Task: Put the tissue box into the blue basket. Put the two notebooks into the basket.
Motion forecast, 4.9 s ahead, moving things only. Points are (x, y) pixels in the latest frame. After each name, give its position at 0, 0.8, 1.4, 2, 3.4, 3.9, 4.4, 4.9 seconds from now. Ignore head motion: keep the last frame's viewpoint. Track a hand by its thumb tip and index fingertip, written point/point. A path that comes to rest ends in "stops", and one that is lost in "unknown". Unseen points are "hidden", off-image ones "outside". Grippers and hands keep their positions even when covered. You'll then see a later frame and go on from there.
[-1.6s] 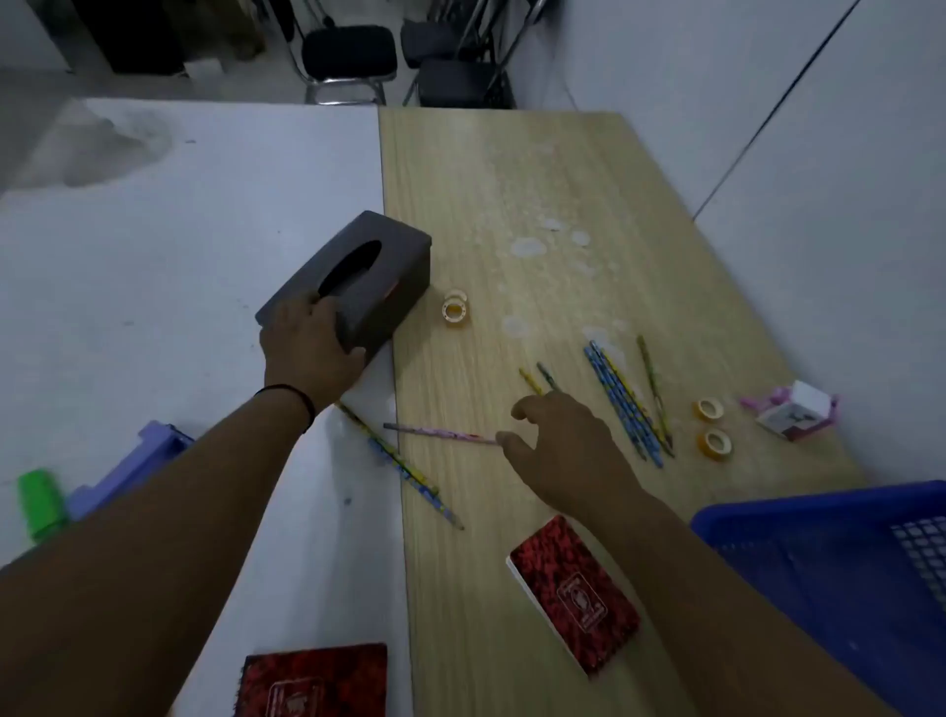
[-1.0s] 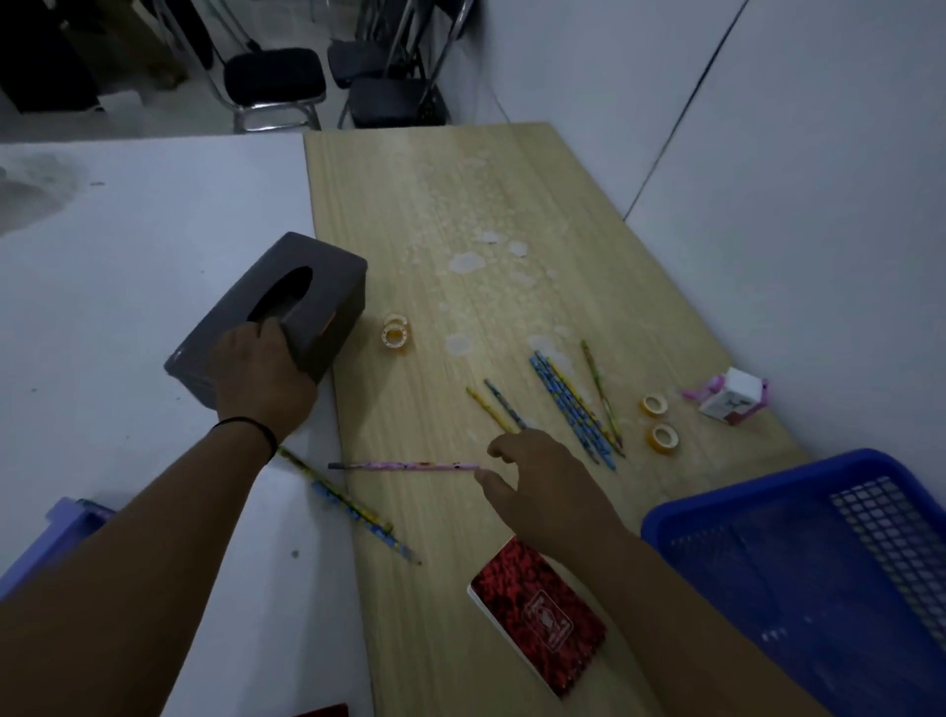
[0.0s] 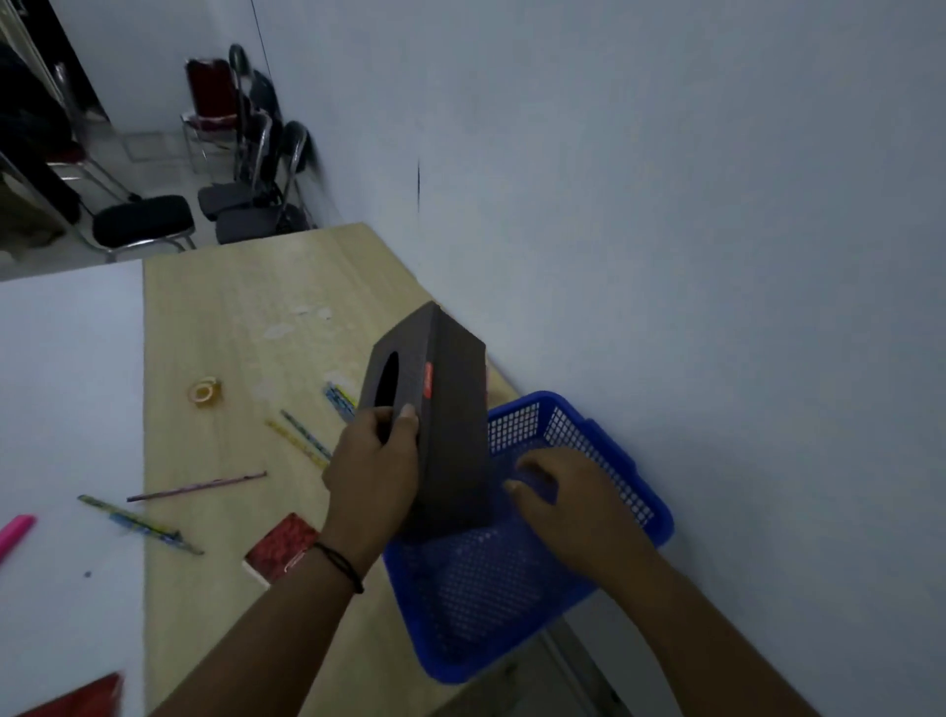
dark brown tissue box: (429, 414) (540, 490) (537, 487) (543, 500) (561, 479) (564, 472) (561, 471) (573, 478)
left hand: (408, 401)/(419, 421) (533, 484)/(577, 472) (425, 506)/(394, 465) (429, 514)/(394, 476) (424, 518)/(402, 487) (429, 511)/(402, 477) (437, 540)/(394, 489) (332, 606)/(325, 590)
right hand: (505, 478)/(508, 462) (576, 497)/(580, 470) (575, 484)/(565, 476) (576, 487)/(581, 477) (548, 501)/(579, 486) (542, 507)/(571, 473) (555, 491)/(570, 463) (441, 517)/(453, 503)

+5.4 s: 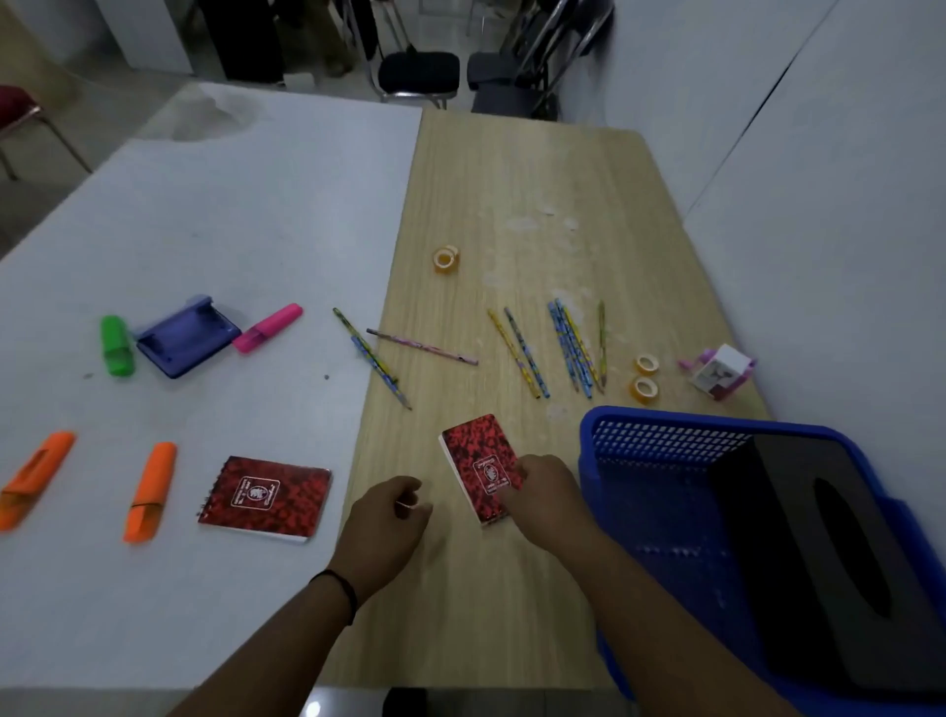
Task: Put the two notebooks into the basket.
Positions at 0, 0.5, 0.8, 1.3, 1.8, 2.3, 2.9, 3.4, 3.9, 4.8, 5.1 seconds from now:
red patterned notebook: (483, 467) (484, 469) (479, 454) (656, 455) (669, 573) (639, 591) (633, 592) (637, 595) stops
red patterned notebook: (266, 497) (266, 497) (266, 497) (266, 497) (266, 497) (266, 497) (266, 497) (266, 497) (266, 497) (276, 498) (286, 476)
left hand: (428, 499)/(420, 475) (432, 484)/(429, 462) (435, 485)/(433, 464) (568, 489)/(559, 466) (620, 514)/(634, 487) (609, 515)/(615, 481) (610, 515)/(621, 484) (629, 514)/(633, 485) (431, 483)/(437, 479) (289, 497)/(216, 491) (263, 465)/(245, 455)
right hand: (499, 483)/(505, 490) (476, 490)/(521, 471) (494, 462)/(499, 457) (682, 467)/(670, 425) (677, 585)/(678, 566) (648, 594)/(653, 604) (660, 592)/(660, 617) (660, 589)/(651, 593) (550, 450)/(552, 466) (326, 489)/(340, 460) (345, 478)/(359, 446)

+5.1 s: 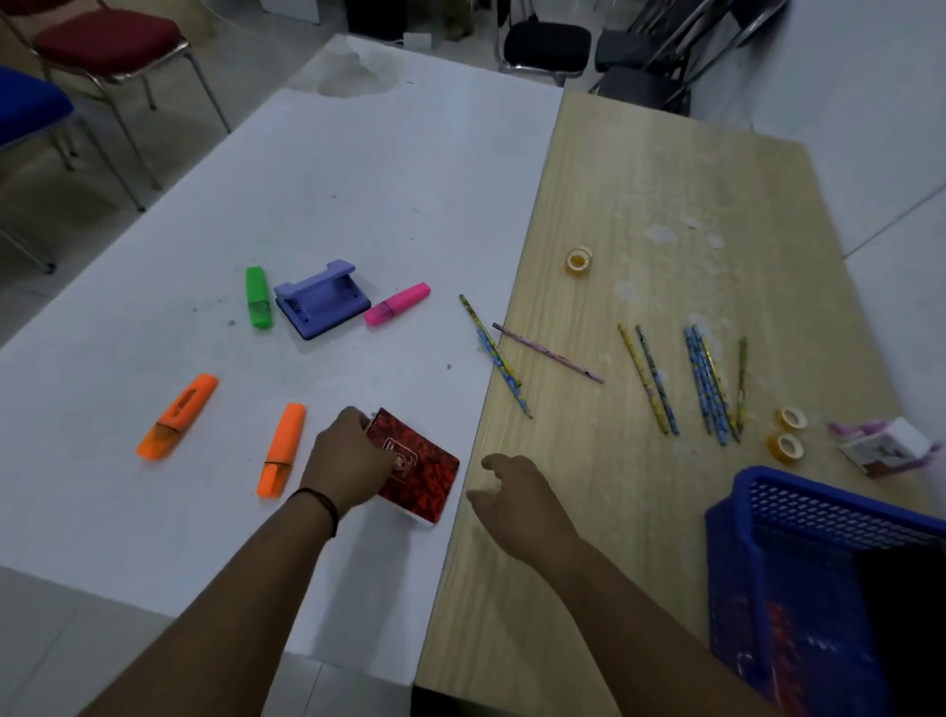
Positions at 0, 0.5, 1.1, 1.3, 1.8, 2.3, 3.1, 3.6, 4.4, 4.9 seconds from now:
red patterned notebook: (783, 650) (783, 650) (783, 650) (783, 650) (783, 650) (783, 650) (779, 697) (779, 703) (776, 671) (776, 671)
red patterned notebook: (406, 464) (646, 422) (872, 564) (834, 565) (840, 565) (833, 671) (807, 669) (805, 668) (817, 663) (831, 694)
left hand: (392, 451)/(374, 437) (638, 406)/(645, 379) (889, 544)/(897, 521) (845, 558)/(840, 529) (892, 539)/(899, 489) (853, 645)/(854, 615) (820, 644)/(808, 611) (822, 644)/(821, 613) (886, 604)/(863, 567) (800, 524)/(795, 479)
right hand: (470, 482)/(482, 449) (715, 508)/(709, 488) (919, 700)/(897, 694) (900, 706)/(878, 697) (894, 703)/(868, 696) outside/(895, 712) (863, 715)/(851, 697) (865, 715)/(856, 709) (875, 668)/(875, 702) outside/(942, 591)

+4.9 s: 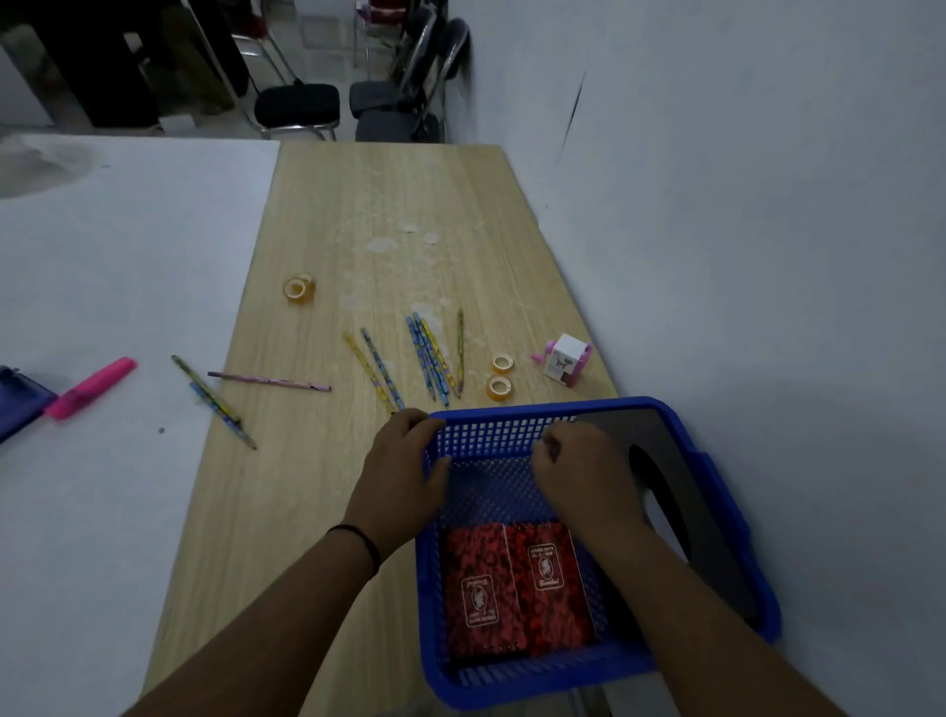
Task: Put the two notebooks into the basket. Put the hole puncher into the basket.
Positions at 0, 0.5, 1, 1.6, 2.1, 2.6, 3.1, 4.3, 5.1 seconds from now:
purple hole puncher: (18, 402) (18, 402) outside (17, 414) (41, 307) (430, 355) (525, 500) (507, 612) (502, 608)
left hand: (447, 449)/(442, 414) (188, 431)/(190, 416) outside outside (26, 295)/outside (429, 328)/(405, 352) (553, 510)/(532, 495) (538, 638)/(508, 607) (523, 528)/(526, 540)
right hand: (540, 434)/(547, 458) (281, 418)/(299, 414) (159, 514)/(172, 460) (166, 512)/(184, 466) (176, 454)/(196, 422) (487, 483)/(484, 466) (596, 590)/(582, 602) (606, 588)/(586, 595) (641, 532)/(629, 521)

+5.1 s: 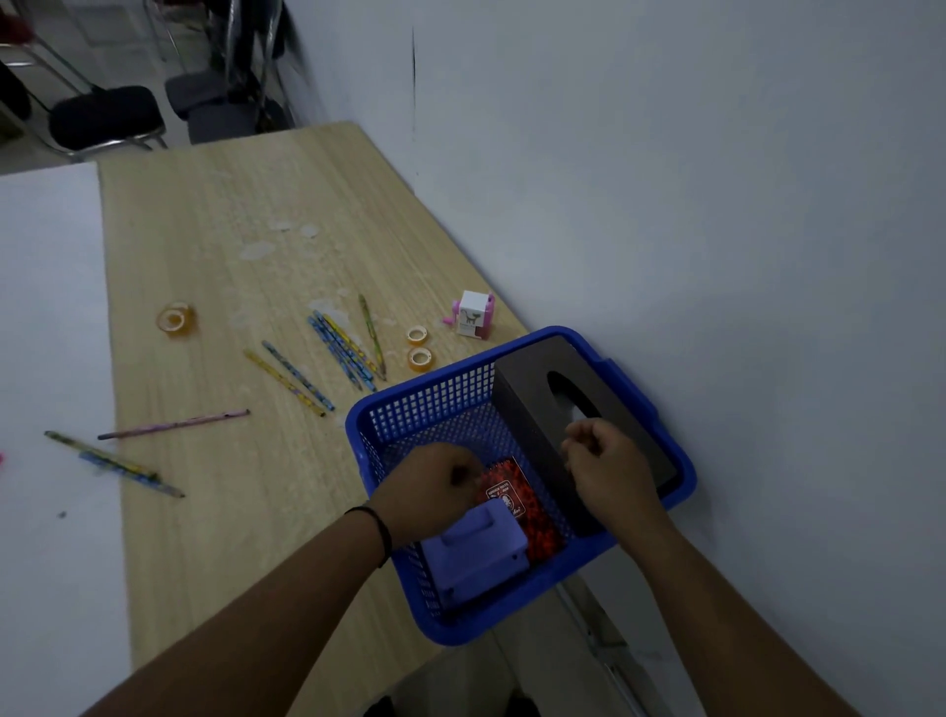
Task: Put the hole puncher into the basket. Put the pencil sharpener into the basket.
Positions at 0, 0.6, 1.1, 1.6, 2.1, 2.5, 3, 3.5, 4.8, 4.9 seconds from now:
white and pink pencil sharpener: (473, 313) (473, 313) (467, 314) (473, 295) (522, 430) (545, 497) (551, 525) (545, 533) (556, 528) (556, 528)
left hand: (473, 472)/(478, 482) (419, 406)/(408, 366) (419, 409)/(414, 354) (423, 409)/(415, 353) (429, 429)/(423, 382) (436, 467)/(437, 429) (443, 479)/(442, 445) (441, 484)/(442, 452) (430, 453)/(430, 435) (419, 444)/(419, 425)
right hand: (570, 439)/(559, 433) (489, 342)/(492, 338) (473, 321)/(472, 293) (469, 308)/(480, 280) (526, 447)/(499, 398) (563, 506)/(518, 465) (564, 518)/(531, 491) (564, 516)/(535, 498) (545, 443)/(526, 432) (536, 436)/(523, 427)

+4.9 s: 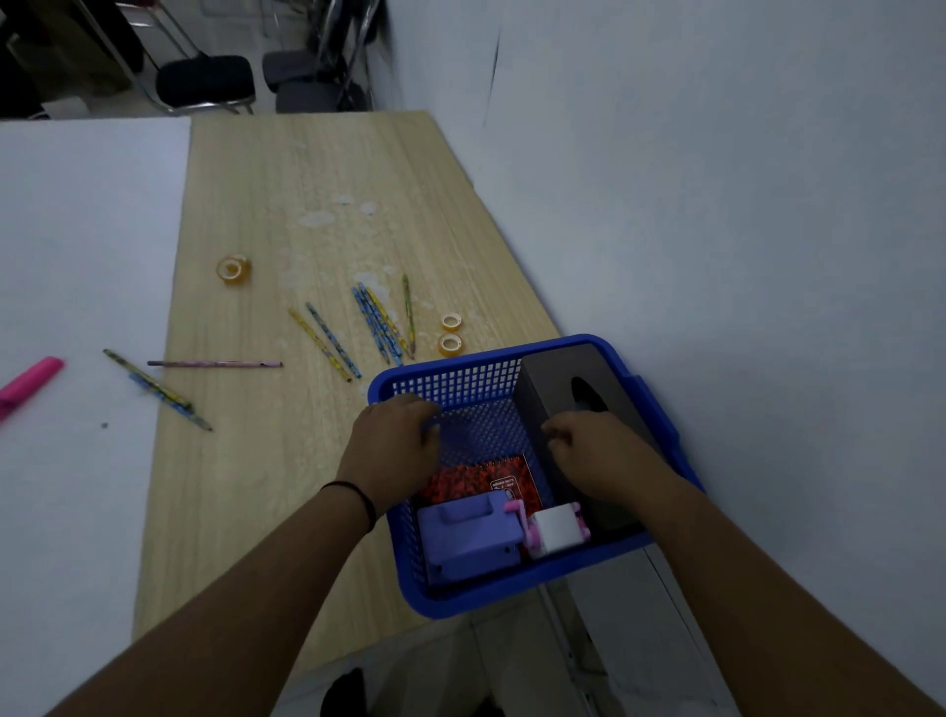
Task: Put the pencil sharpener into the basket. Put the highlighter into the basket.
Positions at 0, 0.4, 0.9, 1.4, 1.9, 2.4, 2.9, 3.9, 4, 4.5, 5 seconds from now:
orange highlighter: hidden outside outside outside outside (337, 358) (464, 405) (444, 443) (444, 461) hidden hidden
left hand: (434, 421)/(437, 404) (347, 414)/(349, 398) (141, 448)/(146, 455) outside outside (362, 354)/(351, 335) (469, 410)/(470, 399) (456, 421)/(436, 411) (447, 424)/(431, 414) (424, 415)/(422, 416) (420, 419)/(421, 415)
right hand: (550, 434)/(539, 424) (466, 407)/(470, 418) (224, 397)/(236, 389) (58, 471)/(85, 475) (101, 438)/(120, 443) (420, 384)/(425, 396) (509, 416)/(503, 430) (505, 416)/(497, 409) (504, 415)/(497, 408) (507, 419)/(501, 421) (508, 418)/(502, 420)

